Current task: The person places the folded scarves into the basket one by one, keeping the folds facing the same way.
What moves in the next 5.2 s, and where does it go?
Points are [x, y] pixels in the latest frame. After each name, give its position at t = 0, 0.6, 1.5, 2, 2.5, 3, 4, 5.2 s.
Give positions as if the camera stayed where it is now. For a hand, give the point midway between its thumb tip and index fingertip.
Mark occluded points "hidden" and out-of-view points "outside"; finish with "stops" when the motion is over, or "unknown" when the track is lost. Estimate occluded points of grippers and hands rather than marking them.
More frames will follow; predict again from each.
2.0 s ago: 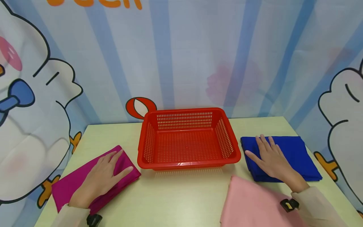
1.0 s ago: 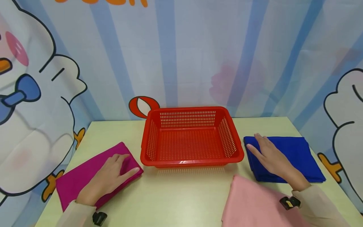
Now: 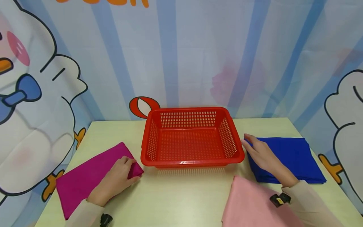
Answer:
left hand: [141, 166] [142, 167] [140, 167] [140, 168] [140, 168] [141, 169] [140, 172] [141, 179]
right hand: [238, 135] [234, 134] [231, 131] stops

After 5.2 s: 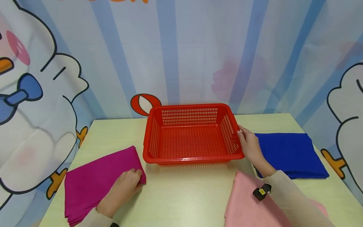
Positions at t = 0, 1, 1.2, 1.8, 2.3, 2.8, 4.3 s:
folded magenta scarf: [104, 181] [107, 184] [107, 185] [107, 186] [109, 188] [109, 190] [114, 196]
left hand: [143, 177] [145, 183] [146, 184] [146, 187] [147, 190] [147, 193] [152, 206]

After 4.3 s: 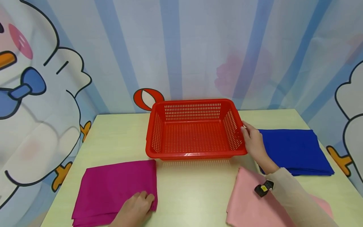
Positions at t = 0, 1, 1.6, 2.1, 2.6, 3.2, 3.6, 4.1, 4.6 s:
folded magenta scarf: [117, 190] [125, 194] [129, 196] [135, 198] [138, 198] [143, 199] [145, 200] [148, 200] [151, 200]
left hand: [154, 200] [160, 205] [166, 206] [174, 210] [179, 211] [184, 213] [187, 213] [189, 212] [193, 216]

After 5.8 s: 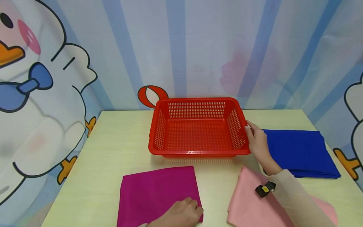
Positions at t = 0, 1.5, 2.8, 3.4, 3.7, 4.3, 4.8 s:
folded magenta scarf: [159, 197] [169, 198] [177, 200] [181, 201] stops
left hand: [201, 213] [210, 216] [211, 214] [214, 219] [216, 221] [216, 220] [215, 213]

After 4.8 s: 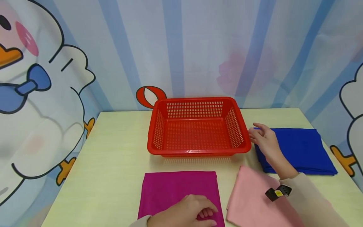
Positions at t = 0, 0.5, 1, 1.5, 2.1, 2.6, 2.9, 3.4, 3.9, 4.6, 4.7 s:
left hand: [214, 212] [199, 194] [190, 188] [175, 178] [157, 172] [147, 172] [147, 176] [148, 184] [150, 186] [149, 191] [150, 190]
right hand: [246, 124] [249, 132] [247, 145] [235, 158] [221, 169] [216, 173] [214, 176] [213, 179] [212, 184] stops

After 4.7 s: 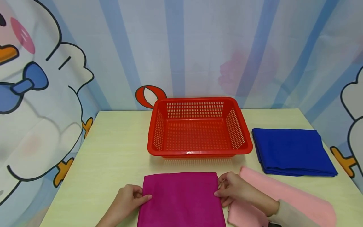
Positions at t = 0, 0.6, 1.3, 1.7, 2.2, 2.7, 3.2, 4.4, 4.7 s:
folded magenta scarf: [181, 202] [181, 202] [180, 201] [180, 201] [180, 201] [181, 199] [183, 197] [190, 185] [191, 179]
left hand: [150, 192] [152, 190] [153, 188] [153, 188] [152, 187] [152, 184] [153, 181] [155, 165] [157, 159]
right hand: [213, 185] [211, 185] [211, 186] [211, 186] [212, 185] [215, 183] [218, 181] [228, 160] [228, 155]

